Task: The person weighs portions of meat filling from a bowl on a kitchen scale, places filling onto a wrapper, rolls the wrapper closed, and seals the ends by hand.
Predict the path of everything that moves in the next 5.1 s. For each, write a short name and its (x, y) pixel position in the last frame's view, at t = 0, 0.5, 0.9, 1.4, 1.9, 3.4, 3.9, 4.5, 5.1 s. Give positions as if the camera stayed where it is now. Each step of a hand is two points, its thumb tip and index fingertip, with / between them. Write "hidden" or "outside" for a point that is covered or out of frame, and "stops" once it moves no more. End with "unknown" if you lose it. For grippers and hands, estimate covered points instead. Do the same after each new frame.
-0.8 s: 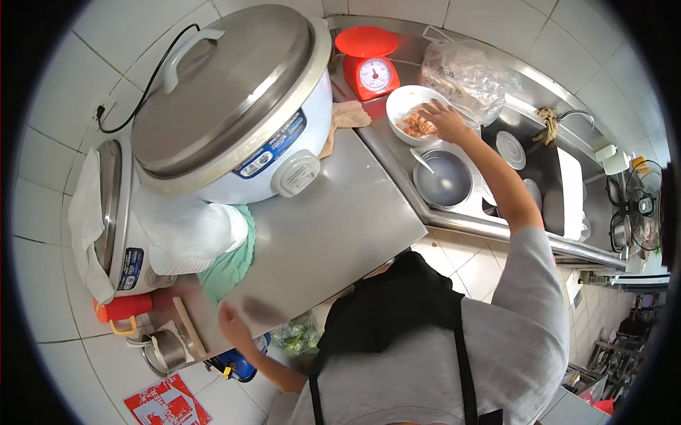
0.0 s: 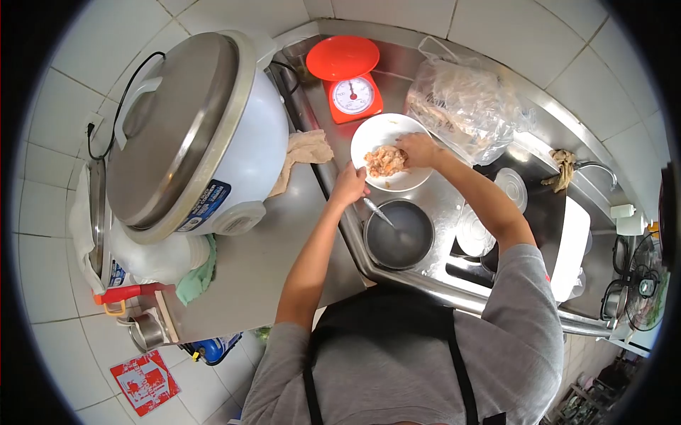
portion of meat filling: hidden hidden hidden (401, 163) (421, 169) (342, 58) stops
right hand: (406, 166)/(402, 152) (401, 164)/(407, 159) (404, 161)/(404, 157) (410, 176)/(411, 163) (413, 168)/(417, 171) (378, 156)/(381, 147) (385, 173)/(380, 153) (394, 153)/(393, 146) (336, 44)/(333, 41)

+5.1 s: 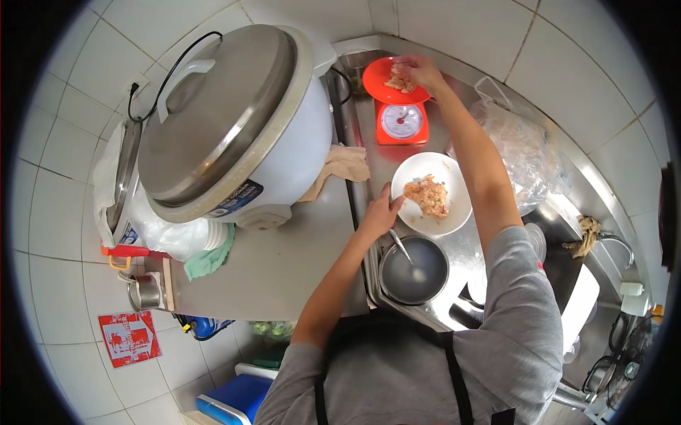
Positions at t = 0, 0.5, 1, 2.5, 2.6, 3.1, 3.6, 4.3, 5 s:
left hand: (400, 197)/(391, 183) (402, 197)/(393, 181) (404, 198)/(391, 183) (399, 204)/(395, 188) (399, 204)/(394, 188) (399, 204)/(395, 189) (399, 198)/(383, 185) (379, 217)/(370, 200) (187, 285)/(185, 272)
right hand: (396, 65)/(393, 61) (397, 66)/(396, 59) (396, 81)/(390, 73) (423, 168)/(424, 166) (425, 134)/(422, 133) (401, 70)/(394, 63) (403, 60)/(404, 57) (414, 68)/(415, 65) (428, 181)/(423, 172)

